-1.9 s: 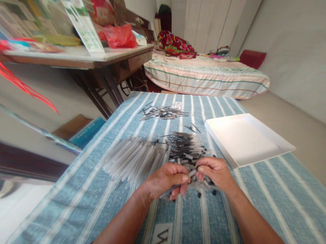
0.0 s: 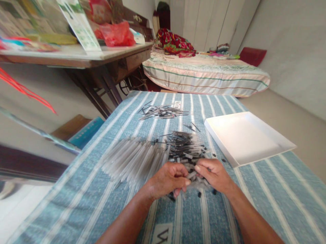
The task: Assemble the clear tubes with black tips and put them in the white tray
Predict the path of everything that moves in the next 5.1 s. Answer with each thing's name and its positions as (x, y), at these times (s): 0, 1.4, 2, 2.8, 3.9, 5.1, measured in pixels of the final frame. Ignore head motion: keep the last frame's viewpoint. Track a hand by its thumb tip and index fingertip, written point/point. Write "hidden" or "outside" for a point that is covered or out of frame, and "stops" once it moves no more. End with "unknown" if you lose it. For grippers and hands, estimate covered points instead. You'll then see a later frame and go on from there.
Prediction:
clear pen tube with black tip: (187, 179) (189, 172) (189, 170) (170, 160) (177, 162) (175, 161)
short translucent pen cap: hidden hidden hidden (199, 178) (196, 174) (192, 170)
left hand: (192, 183)/(187, 181) (191, 176)/(191, 181) (188, 174)/(188, 177) (175, 155)/(171, 156) (178, 157)/(174, 156) (178, 158)/(176, 161)
right hand: (197, 167)/(203, 179) (198, 161)/(206, 175) (197, 162)/(206, 176) (197, 180)/(202, 182) (195, 174)/(194, 177) (192, 171)/(191, 173)

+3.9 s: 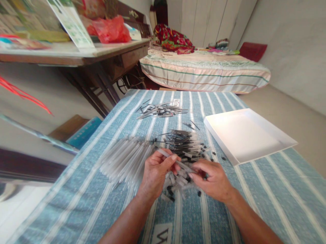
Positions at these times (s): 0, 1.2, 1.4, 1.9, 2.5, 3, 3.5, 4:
clear pen tube with black tip: (176, 161) (173, 161) (173, 159) (221, 132) (223, 145) hidden hidden hidden
short translucent pen cap: (195, 174) (192, 169) (191, 167) (233, 146) hidden hidden hidden hidden
left hand: (177, 156)/(172, 156) (177, 157)/(175, 161) (177, 156)/(175, 159) (181, 160)/(179, 157) (181, 164)/(180, 161) (178, 161)/(178, 162) (174, 155)/(177, 153) (168, 152)/(170, 151)
right hand: (194, 173)/(194, 176) (191, 170)/(191, 173) (190, 169)/(189, 170) (228, 142)/(226, 143) (232, 149)/(234, 157) (227, 147)/(234, 158) (208, 152)/(207, 154) (199, 158)/(196, 159)

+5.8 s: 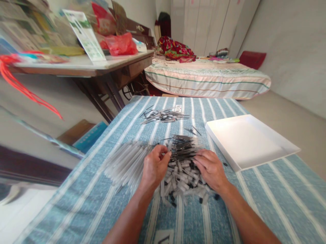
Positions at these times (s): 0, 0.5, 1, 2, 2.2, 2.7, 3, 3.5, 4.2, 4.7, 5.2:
clear pen tube with black tip: (164, 157) (168, 158) (169, 158) (182, 163) (179, 162) (178, 160) (177, 159) (177, 159) (181, 163) (182, 165) (183, 168)
thin black ink refill: (187, 156) (196, 151) (193, 152) hidden hidden hidden hidden hidden hidden hidden hidden
small black pen tip: hidden hidden hidden hidden hidden hidden hidden hidden hidden (197, 194) (198, 166)
left hand: (169, 153)/(168, 153) (173, 157)/(176, 152) (172, 156)/(176, 152) (184, 167)/(183, 168) (183, 166)/(180, 164) (182, 163)/(180, 162) (180, 162)/(177, 161) (179, 162)/(177, 161) (185, 165)/(182, 165) (185, 168)/(182, 167) (187, 170)/(184, 171)
right hand: (196, 162)/(193, 160) (212, 158)/(207, 155) (213, 159)/(208, 156) (198, 174)/(194, 168) (196, 178)/(193, 175) (196, 173)/(193, 172) (197, 175)/(194, 177) (204, 179)/(199, 184) (206, 203)/(204, 206) (203, 195)/(195, 196) (201, 168)/(198, 166)

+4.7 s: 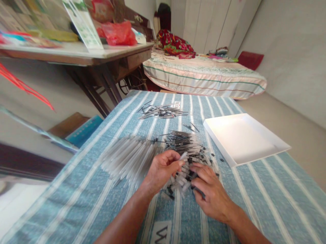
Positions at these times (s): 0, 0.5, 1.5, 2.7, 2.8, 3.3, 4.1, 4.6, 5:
clear pen tube with black tip: (180, 160) (182, 163) (178, 162) (182, 168) (182, 168) (184, 174) stops
small black pen tip: (194, 188) (196, 161) (185, 164) (190, 166) (190, 166) (191, 171) (190, 172) (191, 170) (192, 170)
left hand: (184, 162)/(180, 162) (185, 165)/(182, 165) (185, 166)/(182, 174) (186, 170)/(182, 179) (186, 171)/(182, 179) (187, 177)/(179, 184) (188, 177)/(181, 185) stops
right hand: (200, 189)/(192, 189) (198, 163)/(196, 161) (189, 166)/(185, 169) (193, 166)/(190, 167) (193, 166)/(191, 170) (193, 171)/(193, 176) (192, 172)/(199, 183) (193, 169)/(201, 182) (193, 169)/(198, 179)

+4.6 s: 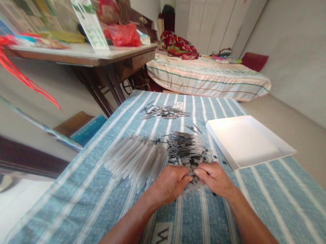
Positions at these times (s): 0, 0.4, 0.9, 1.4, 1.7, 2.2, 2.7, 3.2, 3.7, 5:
clear pen tube with black tip: (187, 175) (187, 174) (187, 174) (188, 172) (190, 169) (179, 163) (173, 159) (175, 156) (179, 158) (181, 161)
small black pen tip: (194, 171) (194, 171) (193, 172) (195, 168) (197, 167) (192, 169) (187, 171) (194, 164) hidden hidden
short translucent pen cap: hidden hidden hidden hidden hidden (207, 182) (204, 174) (203, 165) (200, 165) (197, 168)
left hand: (190, 178)/(185, 187) (190, 177)/(185, 186) (189, 176)/(185, 185) (191, 175)/(189, 182) (191, 174)/(191, 181) (183, 163)/(182, 163) (175, 152)/(171, 154) (173, 152)/(168, 151) (175, 152)/(170, 151) (181, 156)/(179, 160)
right hand: (195, 171)/(203, 184) (195, 170)/(200, 181) (194, 173)/(197, 177) (196, 169)/(200, 177) (197, 167)/(201, 177) (207, 186)/(211, 186) (206, 178)/(206, 178) (203, 167)/(203, 165) (202, 167)/(200, 166) (197, 171)/(197, 172)

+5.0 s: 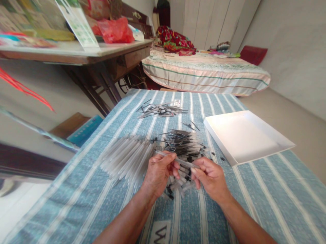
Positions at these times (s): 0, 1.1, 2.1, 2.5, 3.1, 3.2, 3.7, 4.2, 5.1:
clear pen tube with black tip: (177, 160) (228, 142) (225, 144) hidden hidden hidden hidden hidden (222, 143)
left hand: (177, 155)/(175, 159) (185, 163)/(185, 160) (188, 166)/(187, 164) (174, 158)/(175, 154) (164, 153)/(167, 151) (162, 152)/(165, 150) (164, 164)/(163, 165) (164, 162)/(165, 165) (168, 161)/(171, 161)
right hand: (193, 169)/(193, 170) (238, 147)/(237, 150) (231, 146)/(232, 150) (208, 157)/(206, 156) (194, 170)/(192, 168) (194, 169)/(191, 169) (195, 169)/(193, 169) (193, 163)/(191, 161) (202, 158)/(195, 158)

